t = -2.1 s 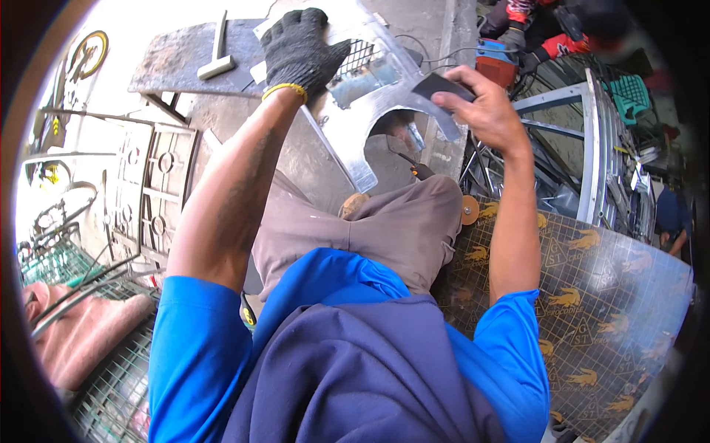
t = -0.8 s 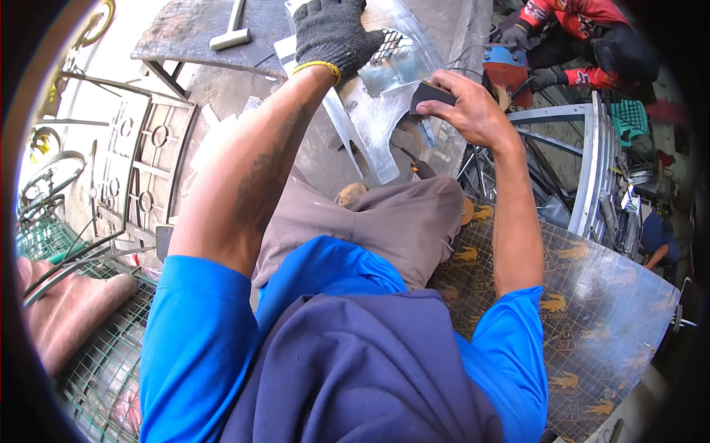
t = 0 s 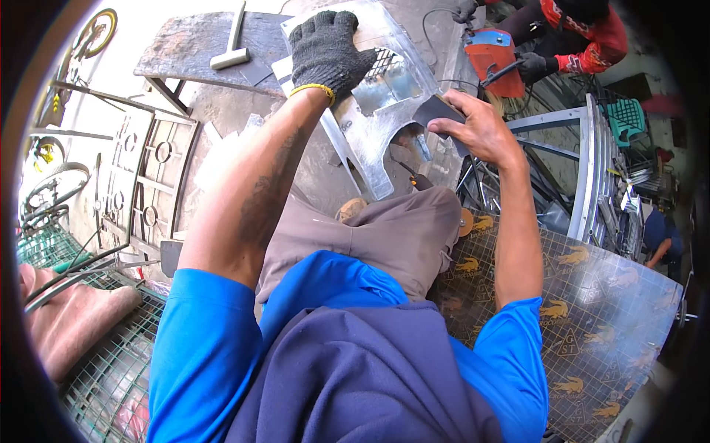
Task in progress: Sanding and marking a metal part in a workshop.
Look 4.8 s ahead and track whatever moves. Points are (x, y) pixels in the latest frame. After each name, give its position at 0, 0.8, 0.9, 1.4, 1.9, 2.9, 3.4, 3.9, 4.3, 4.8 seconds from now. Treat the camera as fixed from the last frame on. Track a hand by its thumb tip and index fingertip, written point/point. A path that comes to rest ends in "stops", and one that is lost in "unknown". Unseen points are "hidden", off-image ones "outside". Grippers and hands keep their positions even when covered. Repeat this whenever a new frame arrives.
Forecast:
dark gray sandpaper pad: (436, 113) (405, 103) (444, 94) (490, 115) (454, 105) (477, 142) (467, 126) (458, 124) (479, 146) (390, 153)
left hand: (375, 50)/(352, 21) (372, 53)/(347, 25) (373, 53)/(347, 25) (390, 59)/(367, 43) (403, 88)/(381, 64) (412, 121)/(392, 78) (408, 95)/(389, 72) (413, 95)/(390, 70) (385, 79)/(379, 61) (405, 85)/(389, 69)
right hand: (426, 125)/(436, 104) (407, 116)/(417, 91) (435, 107)/(449, 91) (462, 118)/(479, 104) (417, 109)/(428, 105) (470, 138)/(459, 133) (433, 137)/(449, 124) (435, 137)/(449, 124) (459, 157)/(470, 136) (398, 156)/(383, 156)

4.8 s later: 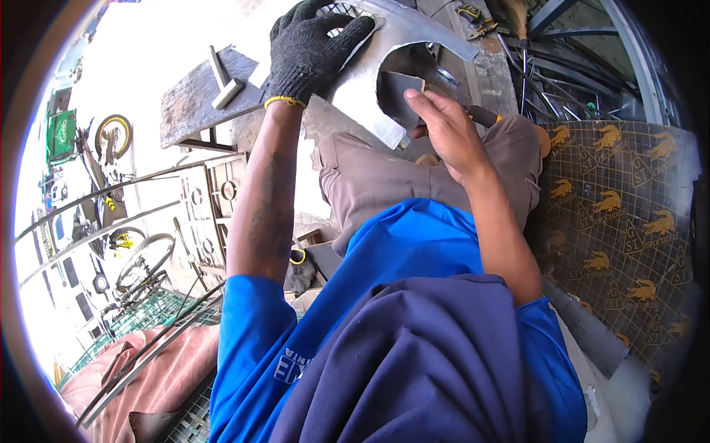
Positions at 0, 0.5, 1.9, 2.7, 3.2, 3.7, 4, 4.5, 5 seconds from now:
dark gray sandpaper pad: (402, 95) (391, 94) (389, 78) (388, 79) (392, 80) (395, 82) (396, 81) (395, 87) (388, 86)
right hand: (409, 94)/(398, 101) (394, 75)/(376, 80) (402, 55)/(381, 55) (400, 54)/(376, 57) (402, 57)/(380, 62) (404, 58)/(384, 59) (404, 59)/(383, 62) (395, 67)/(381, 88) (386, 77)/(389, 109)

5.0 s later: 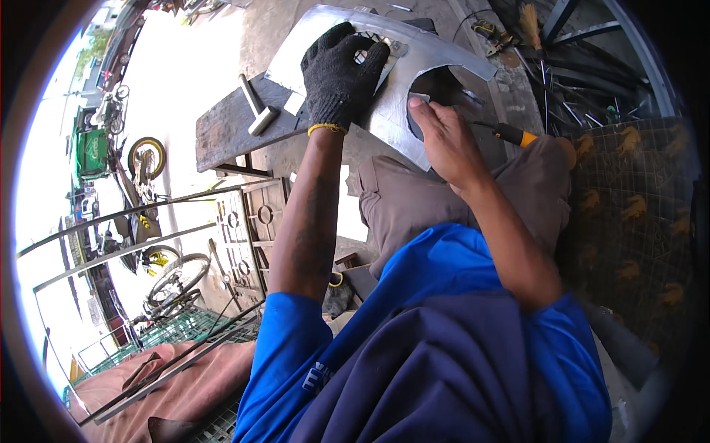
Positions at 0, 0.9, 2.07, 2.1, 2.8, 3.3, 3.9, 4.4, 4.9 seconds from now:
silver sheet-metal part with curved cutout and mesh vent: (373, 75) (384, 78) (372, 75) (372, 74) (389, 97) (394, 83) stops
dark gray sandpaper pad: (416, 111) (424, 112) (436, 135) (437, 135) (461, 101) (452, 97) (453, 85) (450, 88) (449, 92)
left hand: (387, 52)/(368, 40) (385, 41)/(368, 40) (408, 59)/(389, 60) (408, 60)/(390, 62) (426, 68)/(420, 70) (430, 39)/(403, 63) (430, 42)/(407, 62) (431, 46)/(408, 64) (436, 54)/(412, 73)
right hand: (413, 102)/(419, 133) (423, 97)/(427, 127) (442, 130)/(432, 148) (446, 130)/(435, 148) (459, 106)/(469, 125) (458, 95)/(465, 119) (444, 91)/(458, 110) (444, 94)/(455, 113) (442, 102)/(454, 120)

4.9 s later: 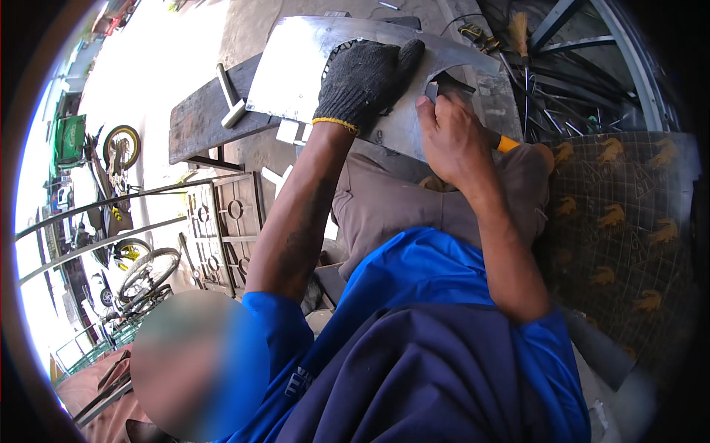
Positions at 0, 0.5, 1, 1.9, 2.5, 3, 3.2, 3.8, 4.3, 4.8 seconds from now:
silver sheet-metal part with curved cutout and mesh vent: (372, 78) (378, 85) (376, 86) (377, 96) (376, 91) (375, 97) (377, 99) stops
dark gray sandpaper pad: (430, 93) (431, 110) (430, 115) (433, 124) (433, 119) (438, 132) (438, 140) (439, 148) (436, 153) (438, 147)
left hand: (421, 54)/(394, 71) (423, 61)/(395, 77) (421, 61)/(395, 73) (421, 73)/(399, 79) (423, 69)/(395, 80) (424, 72)/(397, 84) (426, 75)/(398, 86) stops
right hand: (422, 103)/(434, 121) (421, 118)/(431, 133) (419, 127)/(429, 112) (420, 135)/(431, 141) (425, 124)/(434, 151) (436, 123)/(430, 145) (434, 112)/(427, 141) (445, 126)/(430, 154) (440, 138)/(430, 161) (442, 145)/(428, 141)

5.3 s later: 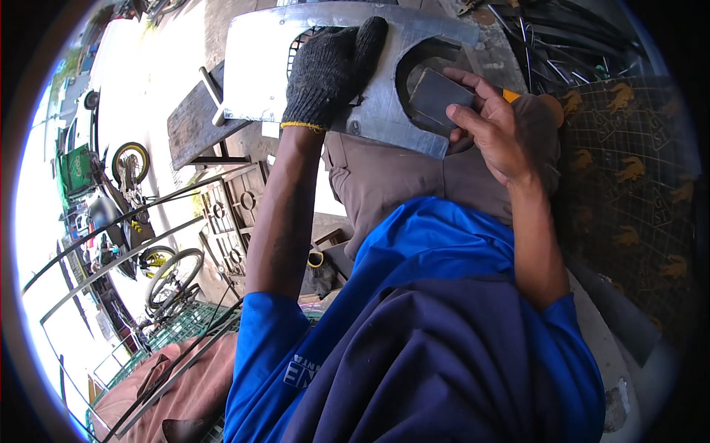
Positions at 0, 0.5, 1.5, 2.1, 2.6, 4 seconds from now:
dark gray sandpaper pad: (440, 97) (460, 109) (432, 119) (423, 112) (420, 116) (414, 131)
right hand: (452, 99)/(445, 83) (457, 92)/(452, 82) (419, 119)/(426, 127) (423, 114)/(441, 139) (417, 116)/(437, 144) (412, 142)/(420, 136)

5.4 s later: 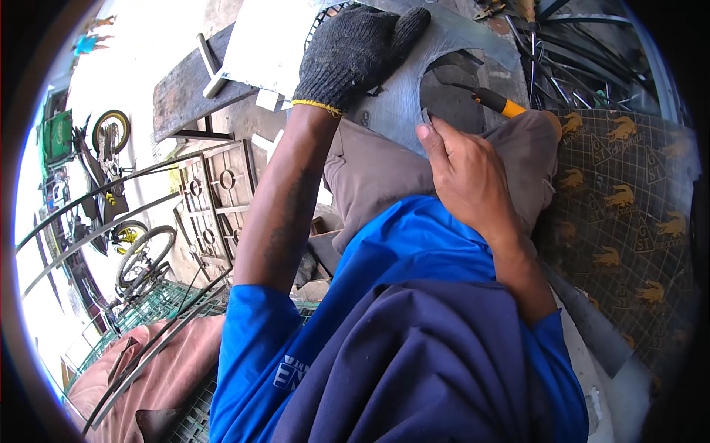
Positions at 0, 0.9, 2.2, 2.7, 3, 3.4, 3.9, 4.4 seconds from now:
silver sheet-metal part with curved cutout and mesh vent: (366, 55) (365, 64) (369, 65) (367, 65) (366, 62) (367, 69) (367, 70) (365, 59)
dark gray sandpaper pad: (427, 119) (436, 100) (439, 109) (435, 109) (434, 103) (437, 84) (434, 91) (418, 102)
left hand: (416, 20)/(393, 37) (425, 28)/(393, 42) (422, 35)/(390, 48) (420, 35)/(388, 50) (415, 34)/(390, 44) (415, 48)/(404, 41) (410, 45)/(408, 35) (412, 19)/(389, 33)
right hand: (424, 134)/(426, 128) (430, 104)/(436, 126) (441, 106)/(434, 124) (425, 118)/(440, 144) (424, 111)/(434, 136) (423, 96)/(429, 118) (422, 106)/(428, 99) (426, 120)/(429, 82)

